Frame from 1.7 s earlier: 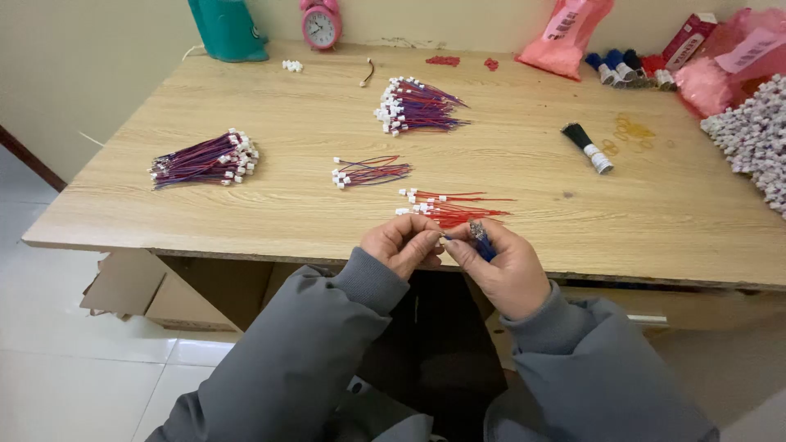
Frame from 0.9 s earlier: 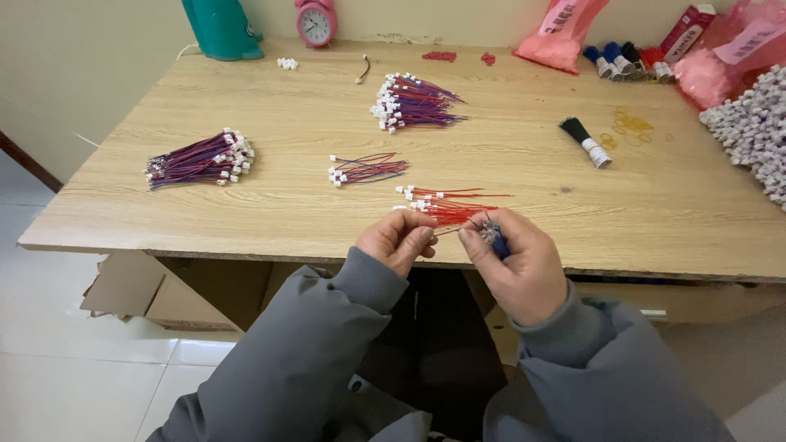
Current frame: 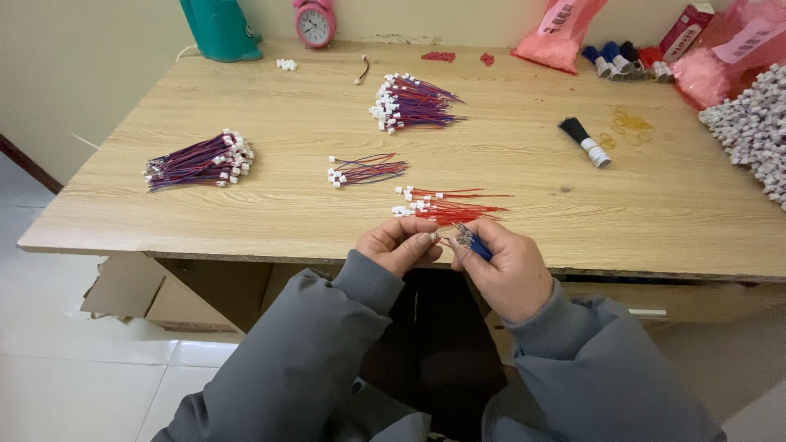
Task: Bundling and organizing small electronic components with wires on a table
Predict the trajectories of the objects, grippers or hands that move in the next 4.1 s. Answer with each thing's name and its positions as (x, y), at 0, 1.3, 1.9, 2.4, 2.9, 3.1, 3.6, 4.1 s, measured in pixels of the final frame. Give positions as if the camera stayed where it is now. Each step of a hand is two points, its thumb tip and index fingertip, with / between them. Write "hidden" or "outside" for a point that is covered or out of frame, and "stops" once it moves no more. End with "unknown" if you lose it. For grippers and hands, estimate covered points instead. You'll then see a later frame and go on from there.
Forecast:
bunch of blue wires: (476, 244) (468, 249) (578, 205) (556, 215) (548, 220) (543, 220) (494, 239) (472, 244)
red wire with white connector: (441, 241) (442, 247) (390, 149) hidden hidden hidden hidden hidden
red wire with white connector: hidden hidden hidden hidden (442, 189) (443, 184) (442, 231) (440, 242)
left hand: (427, 238)/(433, 228) (440, 243)/(443, 233) (363, 148)/(357, 137) (406, 186)/(407, 169) (415, 194)/(415, 183) (418, 189)/(417, 176) (439, 237)/(441, 220) (430, 239)/(436, 233)
right hand: (456, 241)/(452, 243) (452, 251)/(451, 241) (551, 193)/(538, 205) (532, 202)/(519, 220) (524, 210)/(519, 217) (517, 215)/(514, 219) (467, 229)/(466, 225) (450, 239)/(451, 236)

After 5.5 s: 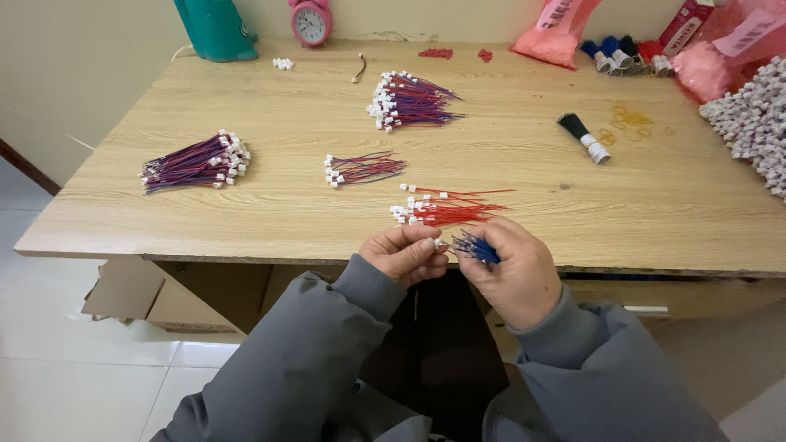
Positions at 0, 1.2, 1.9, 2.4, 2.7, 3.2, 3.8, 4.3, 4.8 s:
bunch of blue wires: (480, 249) (479, 247) (487, 239) (628, 168) (577, 183) (568, 188) (533, 200) (492, 222) (474, 235)
red wire with white connector: (443, 244) (445, 246) (449, 237) (363, 141) stops
red wire with white connector: hidden hidden hidden hidden hidden (432, 191) (436, 168) (441, 215) (438, 227)
left hand: (430, 243)/(436, 232) (432, 244)/(439, 235) (442, 238)/(444, 228) (345, 138)/(340, 128) (407, 176)/(409, 159) (407, 187)/(406, 184) (402, 166)/(410, 158) (435, 220)/(435, 206) (437, 227)/(434, 215)
right hand: (459, 251)/(458, 235) (454, 244)/(459, 241) (462, 238)/(462, 232) (612, 152)/(588, 161) (561, 170)/(545, 180) (548, 174)/(529, 181) (505, 188)/(500, 192) (460, 221)/(461, 222) (437, 227)/(439, 229)

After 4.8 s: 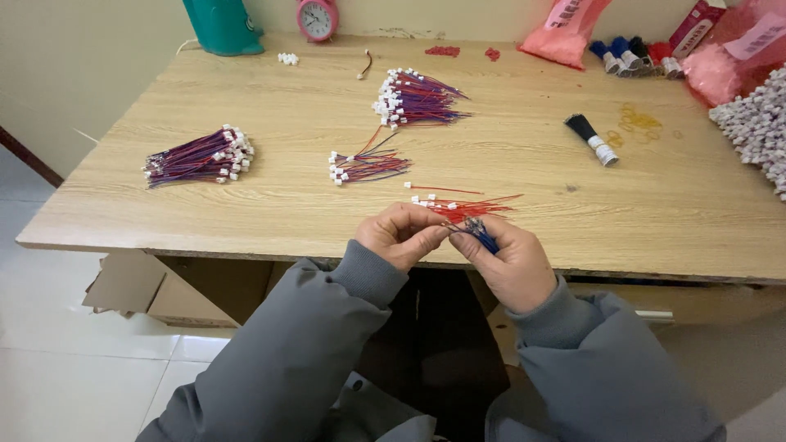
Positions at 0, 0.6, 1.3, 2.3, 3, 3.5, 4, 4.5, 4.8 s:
bunch of blue wires: (483, 236) (486, 237) (477, 244) (472, 245) (635, 171) (588, 187) (517, 217) (474, 236) (484, 233)
red wire with white connector: (442, 188) (442, 188) (442, 188) (442, 188) (442, 188) (444, 191) (447, 151) (443, 227) (442, 228)
left hand: (444, 227)/(441, 215) (429, 232)/(431, 220) (426, 238)/(426, 226) (435, 241)/(431, 230) (335, 144)/(341, 135) (411, 187)/(410, 182) (406, 182)/(414, 173) (440, 226)/(440, 222) (437, 229)/(439, 224)
right hand: (445, 227)/(447, 230) (456, 232)/(459, 231) (457, 243)/(456, 234) (455, 246)/(451, 236) (617, 155)/(591, 165) (564, 174)/(551, 174) (489, 211)/(484, 209) (452, 233)/(449, 232) (453, 230)/(456, 223)

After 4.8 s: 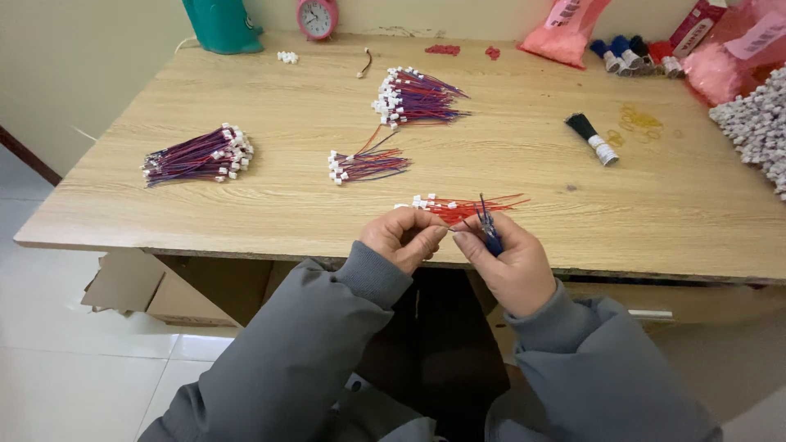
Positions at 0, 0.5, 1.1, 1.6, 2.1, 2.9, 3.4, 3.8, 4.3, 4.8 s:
bunch of blue wires: (490, 233) (485, 239) (476, 243) (474, 243) (474, 239) (545, 214) (561, 218) (568, 227) (553, 224) (531, 235)
red wire with white connector: hidden hidden hidden hidden hidden hidden hidden hidden (471, 164) (447, 203)
left hand: (441, 229)/(443, 224) (441, 240)/(442, 222) (432, 235)/(436, 224) (433, 239)/(437, 230) (443, 240)/(446, 230) (353, 154)/(348, 133) (454, 206)/(449, 199) (453, 207)/(448, 201) (441, 179)/(446, 167) (436, 204)/(445, 195)
right hand: (458, 230)/(461, 223) (459, 230)/(457, 223) (458, 243)/(455, 235) (459, 247)/(459, 238) (458, 240)/(455, 236) (524, 204)/(510, 209) (538, 212)/(524, 205) (544, 217)/(532, 212) (530, 221)/(521, 221) (502, 228)/(501, 223)

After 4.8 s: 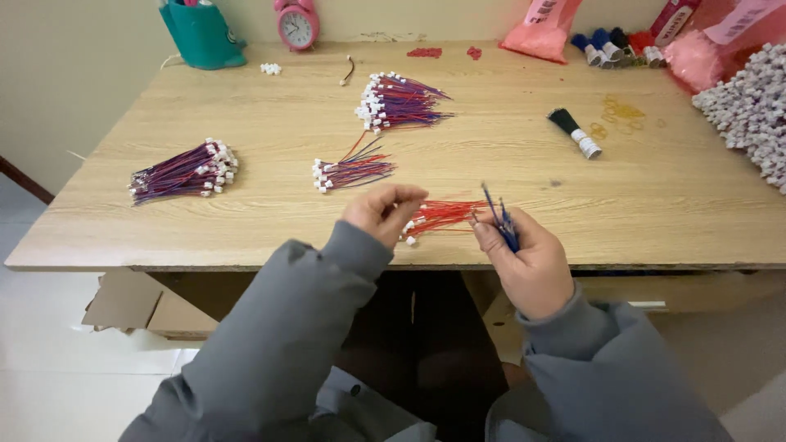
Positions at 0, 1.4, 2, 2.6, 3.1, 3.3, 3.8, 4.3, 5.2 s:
bunch of blue wires: (507, 230) (457, 255) (458, 256) (456, 257) (449, 256) (463, 243) (561, 192) (560, 172) (558, 175)
red wire with white connector: (427, 203) (415, 249) (418, 252) (422, 255) (423, 256) (432, 250) hidden hidden hidden
left hand: (417, 204)/(425, 195) (405, 248)/(413, 236) (408, 249)/(415, 239) (415, 251)/(420, 243) (421, 251)/(425, 243) (414, 242)/(419, 231) (324, 154)/(313, 139) (354, 204)/(357, 178) (381, 267)/(382, 247)
right hand: (479, 224)/(478, 219) (430, 250)/(426, 246) (434, 260)/(434, 256) (435, 260)/(441, 256) (433, 264)/(432, 256) (444, 244)/(442, 234) (540, 174)/(520, 186) (545, 159)/(534, 164) (548, 169)/(536, 165)

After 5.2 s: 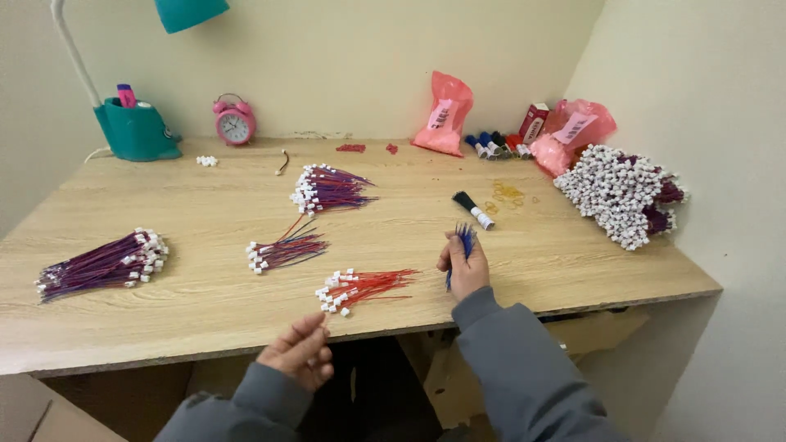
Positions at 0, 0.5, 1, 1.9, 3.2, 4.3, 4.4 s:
bunch of blue wires: (464, 243) (458, 242) (464, 238) (369, 333) (377, 337) (375, 337) (368, 341)
red wire with white connector: (327, 318) (364, 355) (360, 359) (329, 344) (350, 339) stops
left hand: (321, 338)/(321, 318) (337, 380)/(348, 361) (334, 388)/(343, 367) (335, 345)/(334, 294) (339, 342)/(347, 332) (340, 345)/(349, 337) (341, 346)/(349, 338)
right hand: (456, 239)/(447, 236) (447, 242)/(441, 232) (454, 232)/(451, 232) (357, 337)/(347, 330) (353, 341)/(355, 342) (358, 343)/(356, 334) (356, 349)/(349, 342)

